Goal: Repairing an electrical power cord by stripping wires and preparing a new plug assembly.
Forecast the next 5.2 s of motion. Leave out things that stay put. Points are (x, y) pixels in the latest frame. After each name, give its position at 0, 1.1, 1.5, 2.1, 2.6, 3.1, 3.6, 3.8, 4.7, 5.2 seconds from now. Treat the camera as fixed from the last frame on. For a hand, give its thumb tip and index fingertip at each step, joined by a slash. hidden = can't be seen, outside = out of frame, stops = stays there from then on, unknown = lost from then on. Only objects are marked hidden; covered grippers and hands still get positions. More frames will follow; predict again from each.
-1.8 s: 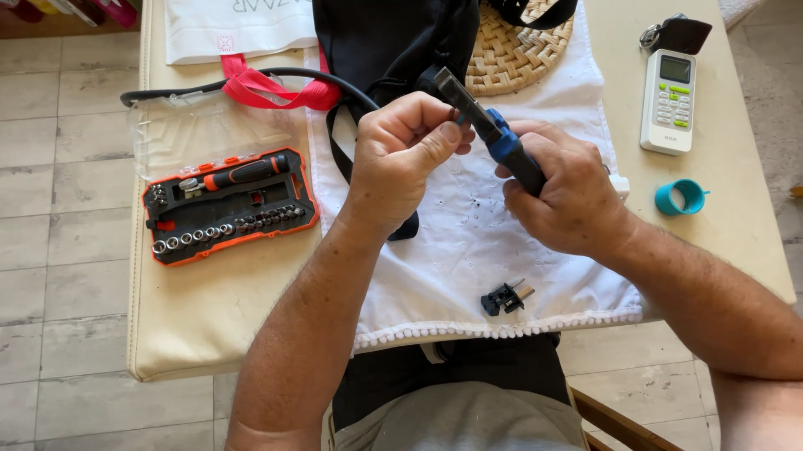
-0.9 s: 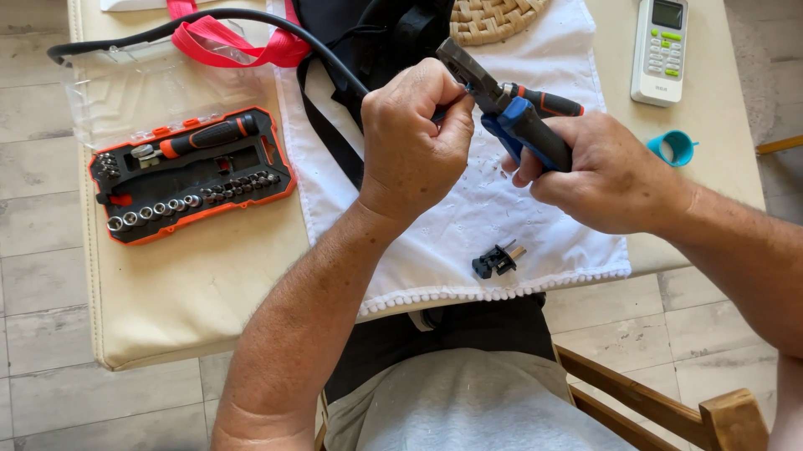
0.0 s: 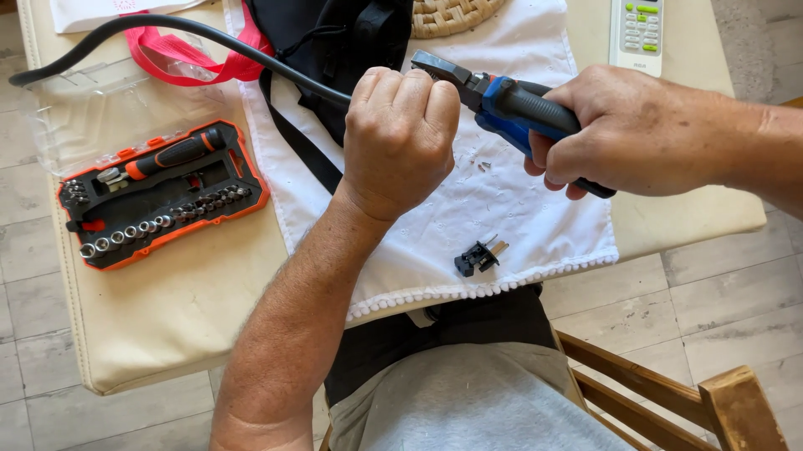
blue and black pliers: (504, 106) (488, 95) (449, 94) (427, 85) (450, 96) (465, 108) (474, 110) (478, 106) (488, 99) (466, 90)
black power cord: (220, 38) (219, 34) (181, 33) (154, 37) (176, 37) (193, 50) (193, 63) (195, 62) (202, 69) (204, 49)
left hand: (418, 89)/(430, 125) (423, 70)/(410, 97) (390, 61)/(374, 103) (366, 50)/(370, 83) (399, 77)/(381, 111) (402, 88)/(385, 119) (391, 93)/(394, 130) (389, 96)/(394, 132) (398, 91)/(401, 116) (383, 71)/(380, 108)
right hand: (552, 171)/(543, 181) (522, 163)/(508, 163) (478, 149)/(461, 144) (456, 134)/(444, 135) (483, 151)/(464, 141) (500, 171)/(487, 174) (527, 171)/(521, 183) (527, 168)/(523, 178) (511, 146)/(552, 162) (486, 143)/(507, 147)

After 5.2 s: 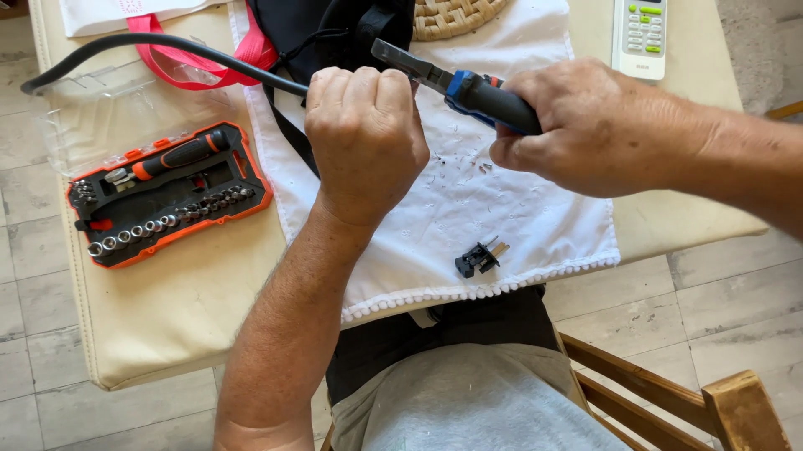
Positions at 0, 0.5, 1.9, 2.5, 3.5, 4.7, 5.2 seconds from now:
blue and black pliers: (474, 95) (458, 114) (453, 112) (452, 110) (452, 93) (454, 83) (443, 74)
black power cord: (220, 58) (209, 53) (220, 72) (216, 68) (170, 69) (168, 57) (143, 65)
left hand: (393, 78)/(390, 114) (483, 153)/(396, 119) (462, 130)/(388, 115) (459, 124)/(394, 101) (353, 64)/(384, 61) (371, 49)/(392, 48) (349, 97)/(359, 141)
right hand: (494, 148)/(514, 152) (477, 186)/(474, 171) (465, 181)/(448, 157) (460, 180)/(439, 146) (460, 173)/(443, 140) (463, 131)/(437, 101) (444, 66)/(447, 61)

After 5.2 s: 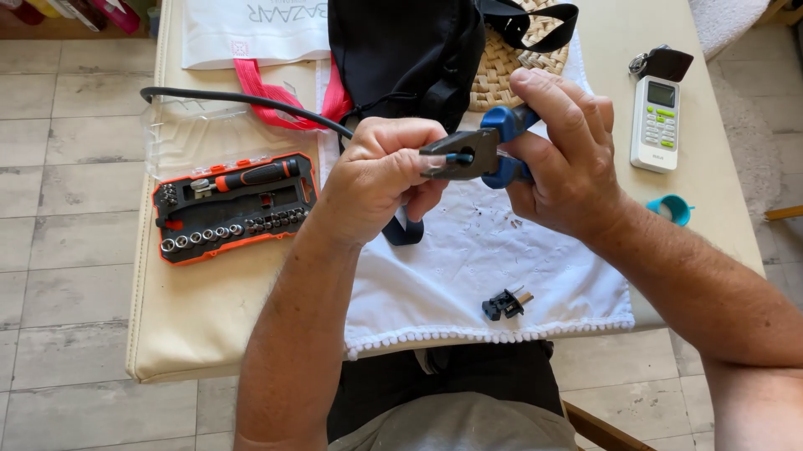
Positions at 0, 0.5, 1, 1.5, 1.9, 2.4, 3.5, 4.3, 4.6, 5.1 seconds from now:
blue and black pliers: (503, 145) (496, 145) (489, 154) (499, 173) (505, 176) (517, 172) (519, 168) (482, 154) (484, 143) (501, 155)
black power cord: (295, 110) (284, 113) (282, 104) (304, 120) (310, 124) (320, 128) (322, 126) (304, 111) (304, 110) (301, 136)
left hand: (443, 154)/(436, 188) (434, 159)/(437, 188) (436, 126)/(449, 137) (448, 157)/(442, 160) (451, 156)/(448, 148) (456, 145)/(451, 135) (459, 141)/(455, 137) (423, 126)/(427, 153) (430, 127)/(427, 158) (434, 204)/(420, 218)
right hand: (506, 139)/(508, 136) (500, 128)/(515, 140) (508, 193)/(490, 179) (514, 236)/(494, 220) (527, 240)/(505, 229) (546, 221)/(537, 219) (551, 211)/(542, 218) (507, 201)/(491, 189) (499, 159)/(502, 150) (505, 122)/(516, 123)

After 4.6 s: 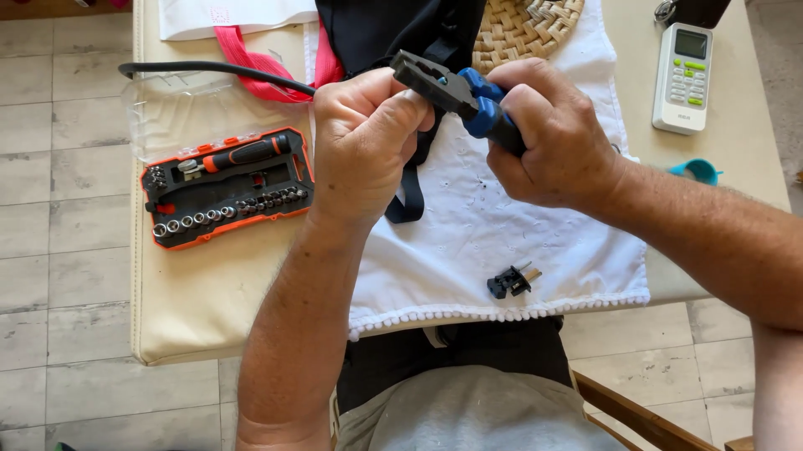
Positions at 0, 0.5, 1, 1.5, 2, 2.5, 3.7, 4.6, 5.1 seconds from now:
blue and black pliers: (486, 110) (503, 123) (495, 131) (514, 118) (524, 171) (527, 167) (511, 149) (524, 152) (520, 151)
black power cord: (279, 80) (276, 110) (268, 120) (275, 116) (307, 106) (314, 104) (308, 92) (315, 101) (312, 99)
left hand: (421, 94)/(420, 129) (427, 181)/(413, 197) (436, 196)/(407, 207) (454, 132)/(457, 157) (465, 141)/(451, 171) (467, 143)/(470, 143) (474, 122)/(467, 141) (531, 159)/(461, 150) (516, 156)/(454, 148)
right hand: (502, 127)/(506, 117) (507, 84)/(520, 85) (510, 75)/(508, 79) (517, 118)/(528, 115) (548, 226)/(534, 223) (555, 242)/(546, 230) (526, 191)/(523, 185) (538, 229)/(522, 202) (532, 220)/(513, 193)

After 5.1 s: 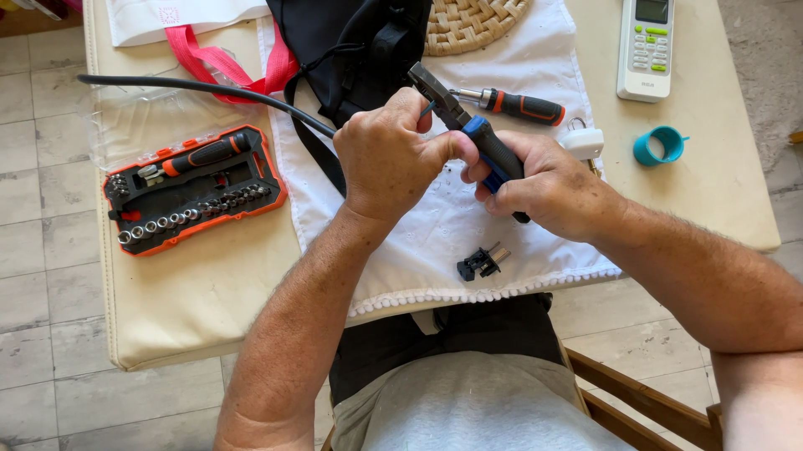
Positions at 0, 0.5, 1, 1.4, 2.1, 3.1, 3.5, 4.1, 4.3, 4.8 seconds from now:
blue and black pliers: (479, 135) (481, 109) (495, 157) (485, 164) (483, 170) stops
black power cord: (261, 98) (242, 84) (242, 77) (247, 79) (248, 87) (258, 91) stops
left hand: (476, 140)/(412, 137) (471, 108)/(397, 111) (400, 98)/(396, 106) (406, 100)/(409, 117) (420, 117)/(416, 132) (426, 119)/(422, 137) (419, 118)/(416, 138) (423, 114)/(421, 135) stops
right hand: (496, 204)/(476, 178) (487, 189)/(477, 163) (520, 193)/(524, 167) (485, 199)/(501, 149) (440, 119)/(460, 130) (452, 128)/(462, 135) (441, 116)/(448, 99) (451, 118)/(467, 134) (465, 99)/(459, 98) (443, 111)/(456, 115)

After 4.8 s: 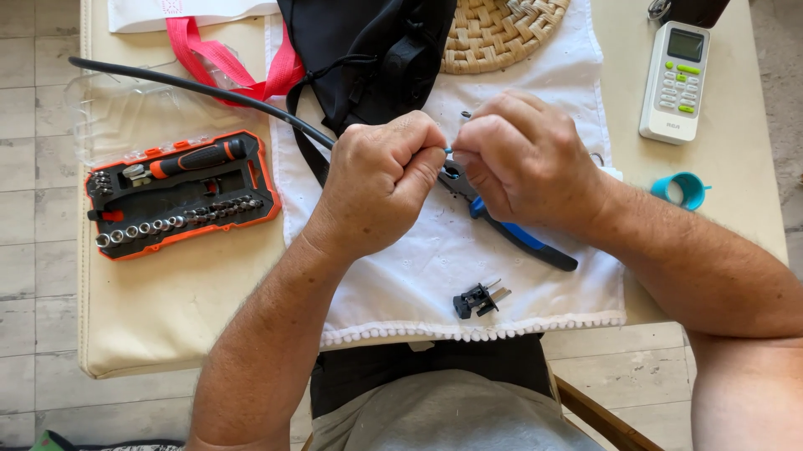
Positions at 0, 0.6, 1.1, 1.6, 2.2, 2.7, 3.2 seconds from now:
black power cord: (261, 106) (271, 100) (271, 101) (281, 129) (284, 134) (275, 131) (273, 125)
left hand: (438, 145)/(432, 166) (441, 137)/(434, 132) (400, 146)/(399, 146) (430, 126)/(431, 125) (475, 144)/(462, 139) (427, 130)/(425, 123) (456, 118)/(410, 147)
right hand: (459, 144)/(472, 147) (462, 143)/(477, 158) (479, 130)/(489, 148) (454, 151)/(449, 130) (449, 156)/(431, 162) (439, 162)/(437, 161) (450, 143)/(468, 146)

